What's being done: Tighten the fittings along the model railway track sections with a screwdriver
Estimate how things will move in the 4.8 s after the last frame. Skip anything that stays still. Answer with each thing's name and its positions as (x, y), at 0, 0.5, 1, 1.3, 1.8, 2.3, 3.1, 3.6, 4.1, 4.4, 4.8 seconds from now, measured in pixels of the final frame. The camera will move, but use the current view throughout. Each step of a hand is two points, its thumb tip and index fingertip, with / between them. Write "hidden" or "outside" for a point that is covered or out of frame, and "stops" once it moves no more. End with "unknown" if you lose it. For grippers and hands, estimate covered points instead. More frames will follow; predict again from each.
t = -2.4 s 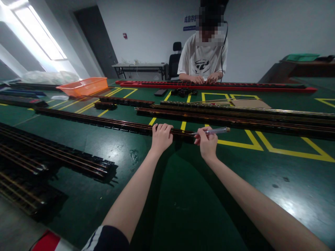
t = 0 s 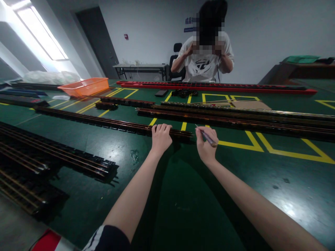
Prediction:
long black model railway track section: (107, 123) (107, 123) (108, 123) (110, 122) (113, 124) (114, 123) (134, 126) (126, 125) (132, 126) (142, 128) (152, 130)
slim silver-purple screwdriver: (207, 137) (188, 139) (189, 137) (192, 135) (198, 137) (200, 136) (205, 137) (204, 136) (207, 136) (213, 136) (210, 137)
left hand: (166, 133)/(173, 128) (166, 134)/(172, 130) (169, 132)/(173, 127) (174, 133)/(173, 125) (173, 132)/(172, 125) (173, 133)/(172, 127) (186, 134)/(186, 128) (179, 132)/(180, 126) (178, 133)/(178, 126) (177, 134)/(176, 125) (177, 134)/(176, 125)
right hand: (198, 129)/(196, 131) (181, 138)/(185, 137) (186, 137)/(187, 134) (193, 136)/(192, 133) (202, 138)/(198, 134) (199, 138)/(199, 134) (206, 141)/(204, 134) (205, 139)/(203, 134) (205, 140)/(206, 135) (213, 139)/(211, 134) (208, 141)/(209, 135)

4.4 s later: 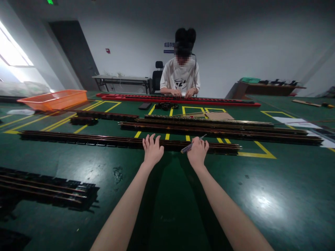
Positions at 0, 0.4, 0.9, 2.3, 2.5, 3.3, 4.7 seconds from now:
long black model railway track section: (126, 143) (136, 143) (148, 144) (172, 146) (172, 146) (189, 147) (207, 149)

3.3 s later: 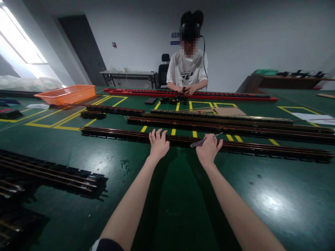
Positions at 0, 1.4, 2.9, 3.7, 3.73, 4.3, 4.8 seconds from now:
long black model railway track section: (196, 143) (216, 146) (227, 148) (231, 148) (232, 148) (236, 148) (239, 149)
slim silver-purple screwdriver: (204, 142) (203, 142) (199, 142) (193, 142) stops
right hand: (201, 143)/(202, 139) (201, 144)/(200, 140) (195, 145)/(198, 140) (193, 144)/(191, 140) stops

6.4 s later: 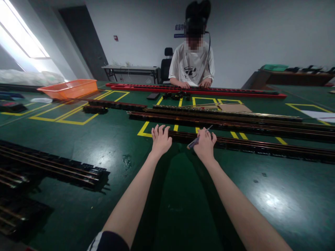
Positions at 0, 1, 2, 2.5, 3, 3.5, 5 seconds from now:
long black model railway track section: (252, 147) (249, 146) (242, 143) (232, 139) (227, 142) (226, 141) (232, 140)
slim silver-purple screwdriver: (198, 139) (197, 140) (191, 142) (191, 132) (187, 115) (179, 122) (174, 119)
left hand: (168, 137)/(169, 128) (163, 133)/(163, 126) (160, 131)/(163, 135) (159, 129)/(161, 134) (158, 130)/(160, 134) (157, 129)/(161, 135) (154, 126)/(154, 134)
right hand: (198, 143)/(195, 137) (198, 143)/(196, 138) (187, 139)/(189, 138) (184, 127)/(187, 129) (177, 111)/(178, 120) (173, 117)/(172, 125) (168, 116)/(168, 121)

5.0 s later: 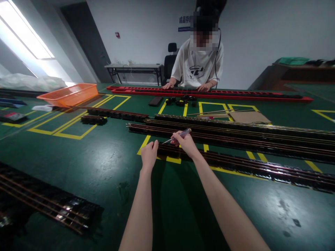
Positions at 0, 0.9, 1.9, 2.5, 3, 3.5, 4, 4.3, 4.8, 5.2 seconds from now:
long black model railway track section: (249, 167) (239, 165) (244, 166) (244, 166) (244, 165) (247, 166) (250, 166) (251, 166) (255, 168) (254, 167)
slim silver-purple screwdriver: (178, 136) (174, 137) (183, 138) (180, 137) (179, 137) (184, 138) (193, 140) (191, 143) (196, 143) (195, 141)
left hand: (156, 141)/(155, 151) (149, 141)/(149, 149) (148, 143)/(152, 144) (145, 143)/(151, 143) (144, 143)/(150, 143) (148, 142)/(152, 143) (148, 142)/(153, 143) (148, 142)/(152, 143) (154, 144)/(157, 144) (164, 154)/(165, 144)
right hand: (171, 133)/(171, 139) (167, 134)/(167, 139) (176, 134)/(177, 141) (173, 135)/(173, 141) (172, 135)/(171, 141) (175, 136)/(176, 141) (184, 136)/(186, 143) (183, 141)/(184, 146) (187, 139)/(186, 144) (187, 138)/(186, 143)

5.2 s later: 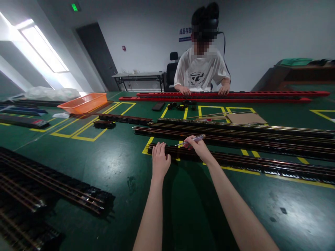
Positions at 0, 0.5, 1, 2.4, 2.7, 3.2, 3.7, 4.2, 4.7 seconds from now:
long black model railway track section: (246, 163) (247, 164) (244, 163) (240, 162) (238, 162) (237, 162) (236, 162) stops
slim silver-purple screwdriver: (192, 140) (191, 141) (194, 141) (198, 141) (197, 141) (199, 141) stops
left hand: (166, 153)/(167, 144) (164, 151)/(166, 144) (162, 150)/(166, 144) (170, 152)/(171, 146) (170, 151)/(172, 146) (165, 150)/(170, 144) (162, 152)/(169, 145) (173, 152)/(172, 146) (171, 151)/(172, 145)
right hand: (184, 138)/(184, 143) (184, 138)/(184, 143) (186, 138)/(187, 142) (191, 137)/(191, 143) (190, 137)/(190, 143) (192, 137)/(192, 143) stops

